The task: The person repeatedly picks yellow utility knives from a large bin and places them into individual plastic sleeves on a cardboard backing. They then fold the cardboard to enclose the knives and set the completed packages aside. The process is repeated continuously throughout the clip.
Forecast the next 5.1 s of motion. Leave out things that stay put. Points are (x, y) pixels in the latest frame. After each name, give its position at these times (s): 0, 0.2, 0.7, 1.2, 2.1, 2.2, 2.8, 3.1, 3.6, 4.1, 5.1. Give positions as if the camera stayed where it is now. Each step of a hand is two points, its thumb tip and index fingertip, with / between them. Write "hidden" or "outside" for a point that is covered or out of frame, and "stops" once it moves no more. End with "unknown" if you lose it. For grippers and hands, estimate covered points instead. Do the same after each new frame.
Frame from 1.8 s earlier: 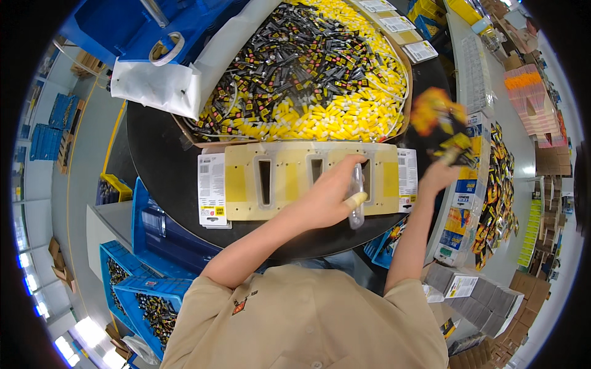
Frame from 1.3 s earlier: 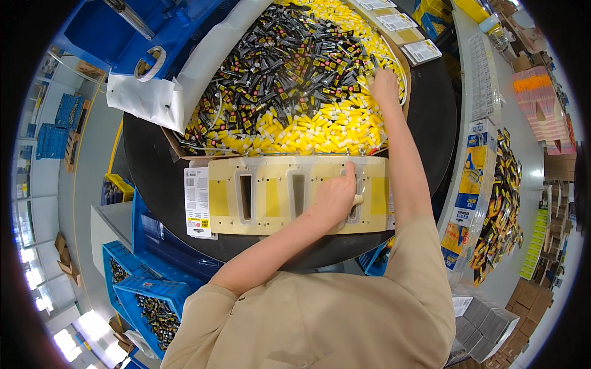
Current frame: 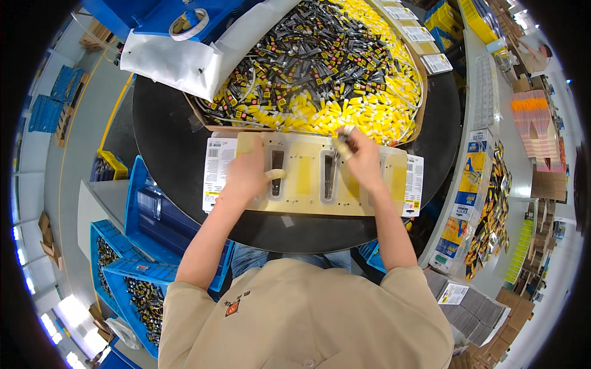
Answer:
yellow three-slot jig: (323, 175) (323, 175) (323, 175) (323, 175) (323, 175) (323, 175) (323, 175) (323, 175) (323, 175) (213, 151) (317, 171)
stack of clear plastic blisters: (260, 180) hidden hidden hidden hidden hidden hidden hidden hidden hidden (203, 195)
white printed backing card: (218, 171) (218, 171) (218, 171) (218, 171) (218, 171) (218, 171) (223, 171) (274, 181) (274, 182) (180, 115) hidden
white printed backing card: hidden hidden hidden (412, 184) (414, 176) (415, 176) (347, 182) (372, 193) (371, 191) (371, 191) hidden
black glue tube: (345, 140) (330, 170) (330, 170) (330, 170) (330, 170) (330, 170) hidden hidden hidden hidden hidden
black glue tube: hidden hidden (289, 89) (278, 167) (276, 165) (276, 165) (276, 165) hidden hidden hidden hidden
left hand: (279, 172)/(261, 146) (263, 160)/(256, 138) (273, 100)/(283, 94) (280, 157)/(276, 142) (263, 194)/(284, 190) (260, 198)/(277, 190) (217, 169)/(212, 160) (263, 183)/(256, 156) (274, 192)/(287, 160) (240, 153)/(237, 122) (204, 179)/(209, 177)
right hand: (335, 139)/(339, 130) (340, 140)/(343, 138) (356, 100)/(354, 96) (336, 200)/(332, 194) (414, 177)/(425, 169) (418, 177)/(426, 170) (353, 174)/(363, 162) (376, 187)/(386, 167) (444, 174)/(437, 182) (340, 246)/(334, 247) (375, 219)/(390, 208)

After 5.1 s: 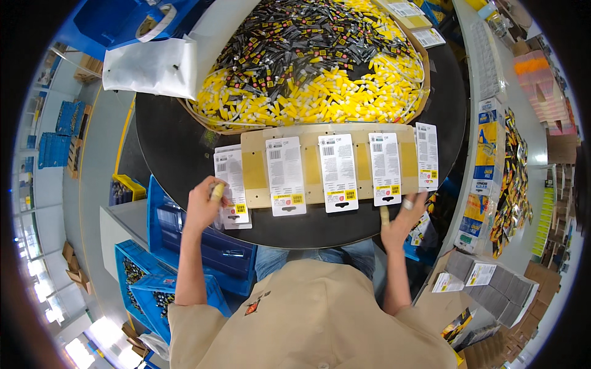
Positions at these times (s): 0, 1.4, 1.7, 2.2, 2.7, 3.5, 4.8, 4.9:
stack of clear plastic blisters: (220, 203) (365, 167) (330, 168) (280, 164) hidden hidden hidden hidden
black glue tube: hidden hidden (392, 136) (381, 159) stops
black glue tube: hidden hidden hidden hidden (351, 81) (332, 158) stops
left hand: (219, 188)/(223, 185) (378, 169)/(364, 143) (341, 164)/(331, 138) (296, 170)/(281, 148) (260, 125)/(258, 106) (268, 166)/(285, 156) (233, 169)/(219, 161) (219, 165)/(203, 158)
right hand: (394, 205)/(409, 192) (385, 57)/(386, 50) (387, 143)/(386, 124) (360, 90)/(362, 85) (349, 87)/(348, 84) (361, 84)/(353, 77) (423, 151)/(438, 142) (424, 152)/(438, 144)

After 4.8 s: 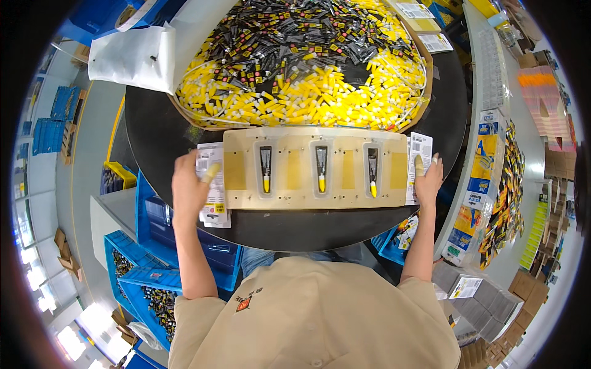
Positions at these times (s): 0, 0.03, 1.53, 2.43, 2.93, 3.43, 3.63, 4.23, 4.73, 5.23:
round black turntable: (295, 109) (295, 109) (299, 104) (299, 95) (293, 104) (296, 109) stops
yellow three-slot jig: (317, 169) (317, 169) (317, 169) (385, 151) (320, 173) stops
bunch of glue blister packs: hidden hidden hidden hidden (379, 181) (271, 173) (340, 123) hidden hidden hidden
stack of clear plastic blisters: hidden hidden hidden (292, 230) (206, 202) (268, 210) (353, 221) (371, 178) (318, 177) (267, 173)
white printed backing card: (212, 183) (212, 184) (252, 176) hidden hidden hidden hidden hidden hidden hidden
white printed backing card: (420, 164) (421, 164) (360, 182) hidden hidden hidden hidden hidden hidden hidden
black glue tube: hidden hidden hidden hidden hidden hidden hidden (358, 54) (384, 147) (375, 172)
left hand: (218, 168)/(205, 160) (204, 164)/(188, 155) (317, 191)/(315, 162) (290, 216)/(300, 207) (206, 188)/(214, 181) (261, 182)/(265, 156) (355, 216)/(359, 171) (378, 184)/(369, 154) (330, 176)/(319, 142) (278, 167)/(267, 140)
right hand: (418, 159)/(435, 150) (419, 159)/(434, 152) (452, 164)/(446, 170) (430, 183)/(433, 185) (379, 214)/(401, 203) (277, 220)/(263, 208) (359, 158)/(369, 152) (357, 60)/(358, 52) (378, 155)/(377, 143) (359, 71)/(367, 64)

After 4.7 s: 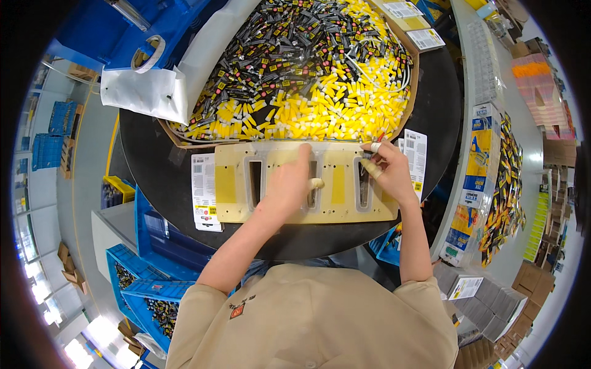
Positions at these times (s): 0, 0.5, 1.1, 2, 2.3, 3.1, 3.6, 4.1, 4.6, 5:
stack of clear plastic blisters: (307, 186) (256, 185) hidden hidden hidden hidden hidden hidden hidden hidden
white printed backing card: (205, 191) (205, 191) (205, 191) (205, 191) (205, 191) (207, 194) (239, 196) (258, 193) (252, 193) (244, 191)
white printed backing card: hidden hidden hidden hidden hidden hidden hidden (367, 187) (306, 195) (298, 196)
white printed backing card: hidden hidden hidden hidden hidden (410, 159) (414, 163) (381, 186) (356, 199) (347, 201)
black glue tube: (371, 152) (364, 178) (364, 178) (364, 178) (364, 178) (364, 178) (364, 178) hidden hidden hidden
left hand: (318, 184)/(305, 151) (267, 178)/(254, 152) (272, 93)/(271, 80) (253, 137)/(253, 124) (267, 107)/(266, 105) (206, 186)/(188, 176) (227, 201)/(222, 191) (256, 209)/(268, 176) (279, 197)/(276, 160) (299, 196)/(303, 163)
right hand: (365, 161)/(364, 148) (345, 75)/(353, 67) (317, 163)/(316, 152) (344, 140)/(339, 130) (325, 200)/(318, 194) (391, 182)/(392, 169) (414, 159)/(436, 154) (386, 189)/(392, 184) (359, 207)/(361, 180) (444, 167)/(434, 171)

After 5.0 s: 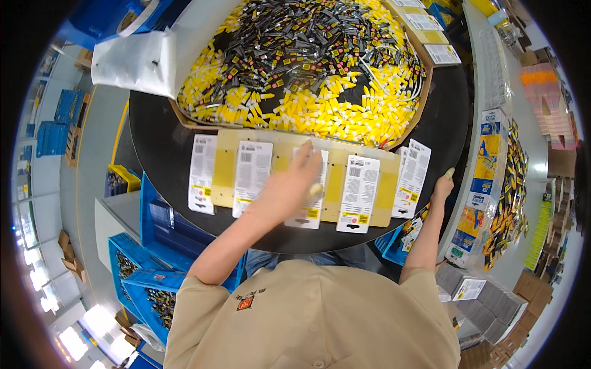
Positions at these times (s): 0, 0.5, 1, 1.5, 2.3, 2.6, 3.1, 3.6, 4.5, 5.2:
round black turntable: (299, 111) (323, 99) (326, 98) (287, 107) (299, 108) stops
yellow three-slot jig: (307, 179) (244, 135) (183, 74) hidden hidden hidden hidden hidden hidden hidden
stack of clear plastic blisters: hidden hidden hidden hidden hidden (249, 274) (378, 181) (351, 178) (261, 190) hidden
white printed backing card: hidden hidden (439, 140) (439, 140) (337, 170) hidden hidden hidden hidden hidden
white printed backing card: hidden hidden (459, 129) (459, 129) (344, 180) (327, 141) hidden hidden hidden hidden
white printed backing card: (307, 187) (227, 129) hidden hidden hidden hidden hidden hidden hidden hidden
black glue tube: hidden hidden hidden hidden hidden hidden hidden (408, 120) (384, 166) (384, 166)
black glue tube: hidden hidden hidden hidden hidden hidden hidden hidden (347, 97) (331, 166)
left hand: (309, 187)/(315, 153) (175, 211)/(174, 198) (266, 205)/(263, 196) (241, 208)/(237, 199) (209, 219)/(198, 214) (243, 268)/(240, 248) (384, 183)/(385, 154) (355, 179)/(350, 150) (277, 174)/(257, 153) (274, 108)/(268, 93)
right hand: (453, 167)/(443, 172) (399, 230)/(387, 238) (456, 165)/(454, 176) (384, 221)/(388, 224) (329, 216)/(323, 198) (343, 172)/(352, 158) (386, 72)/(389, 62) (405, 119)/(407, 113) (346, 103)/(347, 85) (353, 91)/(355, 81)

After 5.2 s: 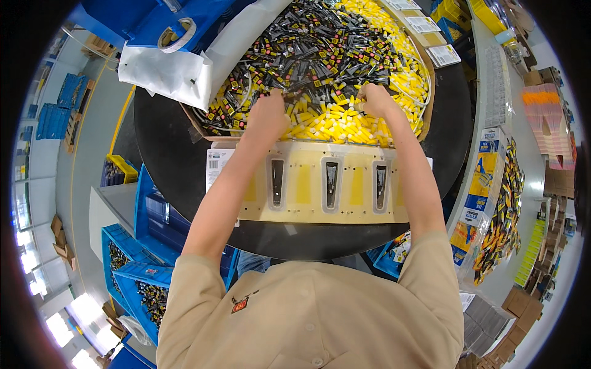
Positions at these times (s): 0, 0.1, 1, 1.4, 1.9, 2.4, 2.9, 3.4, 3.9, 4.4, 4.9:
round black turntable: (302, 122) (302, 122) (302, 122) (302, 122) (302, 122) (302, 122) (302, 122) (302, 122) (301, 115) (307, 109) (300, 108)
stack of clear plastic blisters: hidden hidden hidden (254, 214) (210, 193) hidden hidden hidden hidden (239, 175) (286, 240)
white printed backing card: (218, 171) (218, 171) (218, 171) (218, 171) (224, 185) (220, 185) (266, 191) (280, 187) (274, 196) (180, 141) hidden
white printed backing card: hidden hidden hidden hidden hidden (386, 187) (333, 193) (330, 195) (328, 193) (328, 193) hidden
white printed backing card: hidden hidden (420, 188) (420, 188) (420, 186) (410, 186) (380, 197) (379, 194) (379, 194) (379, 194) hidden
left hand: (280, 117)/(275, 102) (278, 125)/(272, 107) (293, 108)/(286, 103) (278, 205)/(264, 192) (226, 176)/(209, 159) (207, 179)/(199, 173) (261, 185)/(245, 149) (277, 185)/(284, 157) (269, 201)/(274, 169) (246, 159)/(233, 127) (290, 226)/(287, 213)
right hand: (357, 106)/(359, 96) (356, 106)/(359, 96) (347, 201)/(345, 193) (378, 211)/(374, 203) (419, 181)/(442, 171) (405, 197)/(411, 191) (381, 198)/(388, 176) (336, 202)/(330, 179) (457, 172)/(448, 179) (347, 249)/(342, 250) (428, 198)/(429, 199)

